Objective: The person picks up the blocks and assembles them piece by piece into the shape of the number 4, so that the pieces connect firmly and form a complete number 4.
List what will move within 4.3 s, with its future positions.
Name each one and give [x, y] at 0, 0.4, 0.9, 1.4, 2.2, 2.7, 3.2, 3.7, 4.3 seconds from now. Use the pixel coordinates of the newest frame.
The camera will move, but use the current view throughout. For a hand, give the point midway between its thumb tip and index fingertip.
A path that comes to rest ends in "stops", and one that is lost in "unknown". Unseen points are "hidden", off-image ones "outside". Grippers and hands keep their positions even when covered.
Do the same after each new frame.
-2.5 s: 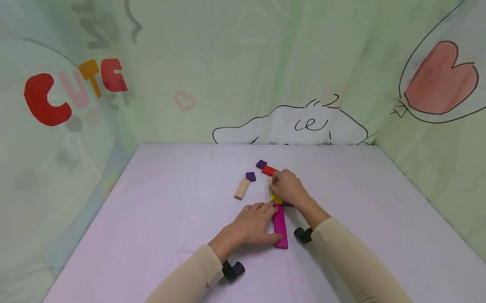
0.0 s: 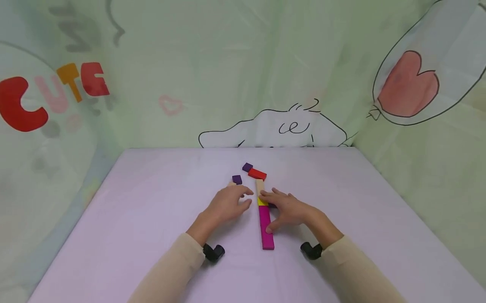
red rectangular block: [257, 174] [257, 174] [258, 174] [258, 175] [253, 168] [246, 182] [243, 198] [248, 203] [249, 203]
left hand: [264, 198] [261, 176] [264, 172] [266, 175] [261, 167] [254, 181] [251, 198] [256, 202] [257, 202]

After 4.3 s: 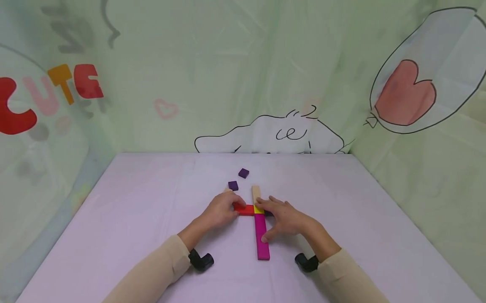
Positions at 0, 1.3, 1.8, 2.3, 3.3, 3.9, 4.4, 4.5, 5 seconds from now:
small purple square block: [233, 185] [233, 185] [233, 185] [233, 184] [227, 181] [221, 195] [225, 205] [225, 207] [226, 209]
left hand: [253, 209] [234, 183] [244, 181] [248, 184] [241, 181] [236, 195] [238, 206] [238, 208] [239, 210]

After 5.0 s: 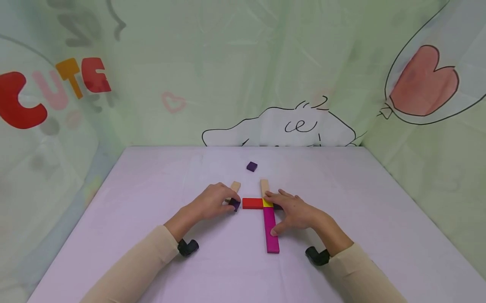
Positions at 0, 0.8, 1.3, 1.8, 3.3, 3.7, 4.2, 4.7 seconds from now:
left hand: [247, 205] [248, 203] [249, 201] [251, 201] [254, 199] [252, 188] [243, 178] [247, 177]

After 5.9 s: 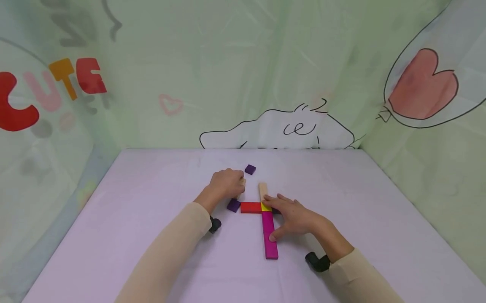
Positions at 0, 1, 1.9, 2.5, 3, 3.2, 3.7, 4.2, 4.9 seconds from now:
left hand: [252, 184] [257, 187] [258, 182] [257, 166] [257, 160] [261, 164] [258, 168] stops

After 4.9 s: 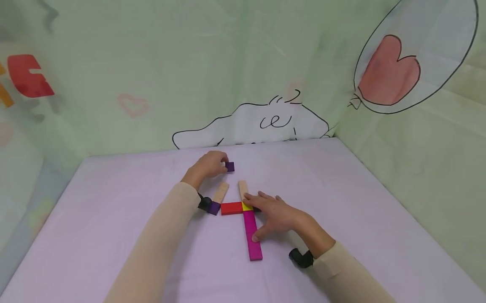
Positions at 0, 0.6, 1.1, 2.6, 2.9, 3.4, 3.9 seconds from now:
small purple square block: [229, 167] [229, 176] stops
left hand: [238, 166] [238, 176] [238, 177] [242, 180] [242, 180] [230, 175] [219, 180]

